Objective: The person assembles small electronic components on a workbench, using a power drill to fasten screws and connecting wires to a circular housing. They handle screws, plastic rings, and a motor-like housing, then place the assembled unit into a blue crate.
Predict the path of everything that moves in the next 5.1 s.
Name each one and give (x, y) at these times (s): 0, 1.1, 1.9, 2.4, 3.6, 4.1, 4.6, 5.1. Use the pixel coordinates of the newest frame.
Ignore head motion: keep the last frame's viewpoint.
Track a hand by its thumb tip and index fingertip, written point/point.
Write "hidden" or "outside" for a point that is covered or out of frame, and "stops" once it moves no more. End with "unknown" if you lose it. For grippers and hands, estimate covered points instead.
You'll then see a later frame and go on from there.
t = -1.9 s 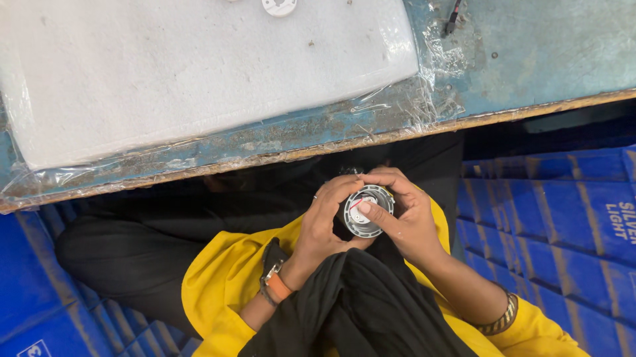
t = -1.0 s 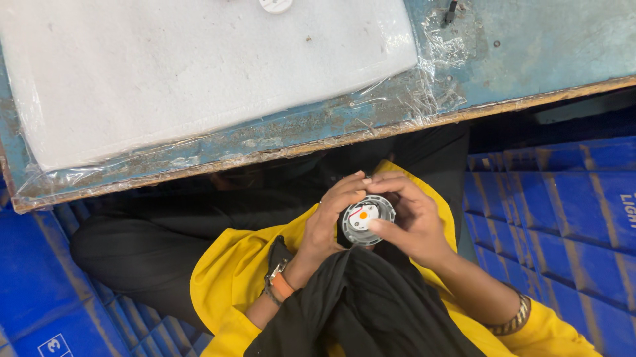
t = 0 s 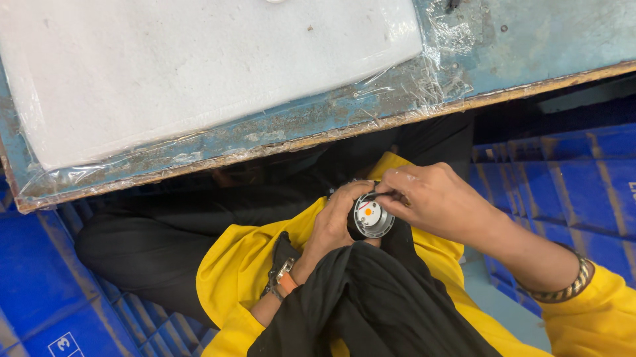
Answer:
gray finned lamp housing with black cable: (372, 215) (378, 227) (382, 230) (380, 229) (400, 236) (396, 231) (390, 222) (394, 212)
left hand: (378, 230)/(368, 185) (386, 250)/(383, 203) (392, 250)/(385, 203) (379, 238)/(378, 206) (380, 250)/(389, 229) (378, 247)/(381, 230) (383, 245)/(377, 213) (390, 228)/(388, 201)
right hand: (380, 203)/(388, 191) (389, 222)/(388, 203) (384, 217)/(401, 210) (381, 214)/(388, 204) (393, 184)/(380, 200) (394, 174)/(383, 187) (400, 179)/(386, 186) (398, 177)/(383, 182)

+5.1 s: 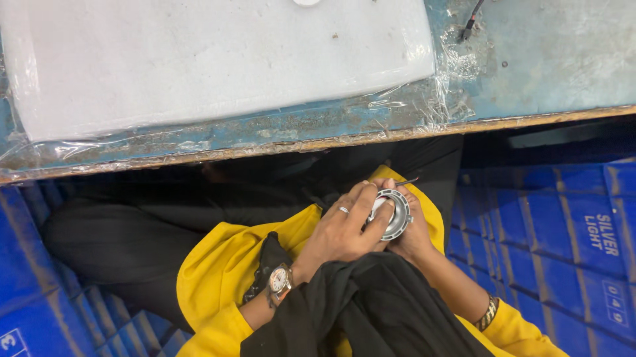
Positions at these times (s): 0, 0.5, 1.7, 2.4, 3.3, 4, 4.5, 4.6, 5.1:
gray finned lamp housing with black cable: (390, 214) (388, 218) (299, 3) outside (274, 3) outside stops
left hand: (387, 228)/(389, 202) (377, 237)/(394, 224) (319, 40)/outside (298, 47)/outside (281, 42)/outside (297, 42)/outside (297, 40)/outside (296, 40)/outside (298, 42)/outside
right hand: (393, 182)/(379, 186) (393, 180)/(376, 186) (334, 25)/(338, 3) (333, 102)/(345, 87) (311, 108)/(318, 90) outside unknown

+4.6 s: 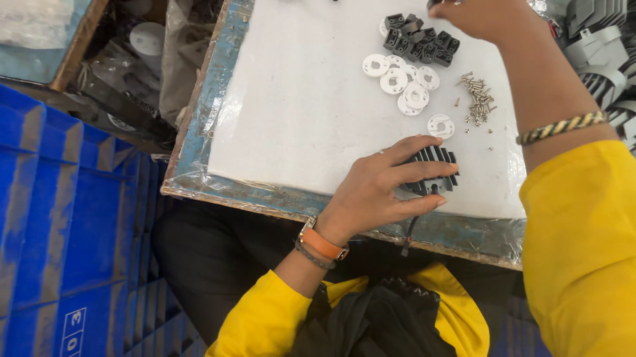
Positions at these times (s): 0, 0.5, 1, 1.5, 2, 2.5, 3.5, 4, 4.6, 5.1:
small dark plastic cable clamp: (434, 4) (504, 123) (441, 188) (440, 185) (439, 187) (443, 184) (450, 180) (438, 184) stops
left hand: (439, 203)/(453, 171) (438, 203)/(451, 164) (442, 210)/(456, 160) (446, 211)/(455, 160) (446, 210)/(455, 161) (444, 195)/(447, 173) (441, 193)/(433, 178) (438, 194)/(427, 184) stops
right hand: (434, 12)/(439, 7) (513, 126)/(513, 109) (451, 193)/(454, 182) (450, 188)/(452, 182) (450, 191)/(447, 184) (453, 187)/(452, 182) (463, 174)/(460, 166) (453, 184)/(452, 172) outside outside

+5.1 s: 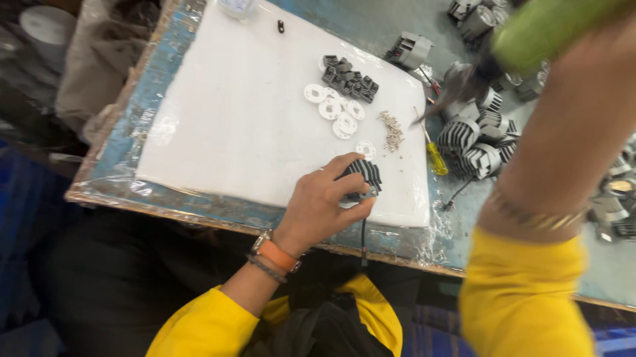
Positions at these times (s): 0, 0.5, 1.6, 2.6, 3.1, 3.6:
green electric screwdriver: (542, 35) (540, 135) (516, 188) hidden hidden hidden
left hand: (370, 200)/(358, 192) (369, 199)/(358, 191) (371, 200)/(360, 190) (360, 204)/(353, 189) (361, 202)/(359, 167) (360, 202)/(357, 160)
right hand: outside/(552, 34) outside/(549, 137) outside/(520, 192) (390, 99)/(394, 102) (375, 108)/(380, 106) (373, 105)/(372, 98)

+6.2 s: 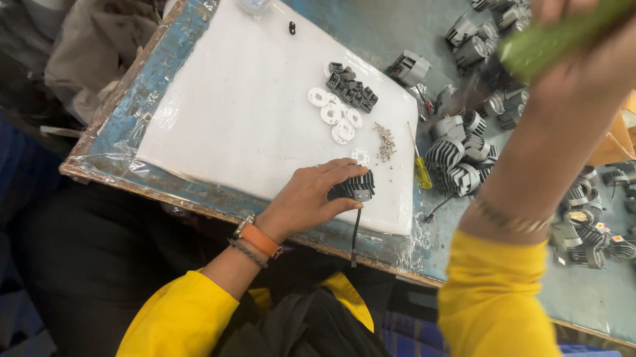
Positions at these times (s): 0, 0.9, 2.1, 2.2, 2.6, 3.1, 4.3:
gray finned lamp housing with black cable: (354, 184) (354, 181) (352, 180) (350, 177) (371, 169) (521, 234) hidden
green electric screwdriver: (552, 42) (506, 162) (467, 197) (476, 194) (532, 79) hidden hidden
gray finned lamp housing with LED lead: (409, 67) (409, 67) (409, 67) (409, 67) (409, 67) (409, 67) (413, 18)
left hand: (359, 208)/(365, 170) (360, 205)/(364, 166) (355, 206)/(358, 167) (355, 203)/(359, 164) (370, 197)/(381, 159) (450, 263)/(485, 238) (377, 222)/(373, 181)
right hand: outside outside/(556, 121) (549, 210)/(514, 178) (558, 196)/(503, 168) (550, 133)/(488, 88) (566, 244)/(532, 212) (408, 16)/(417, 26)

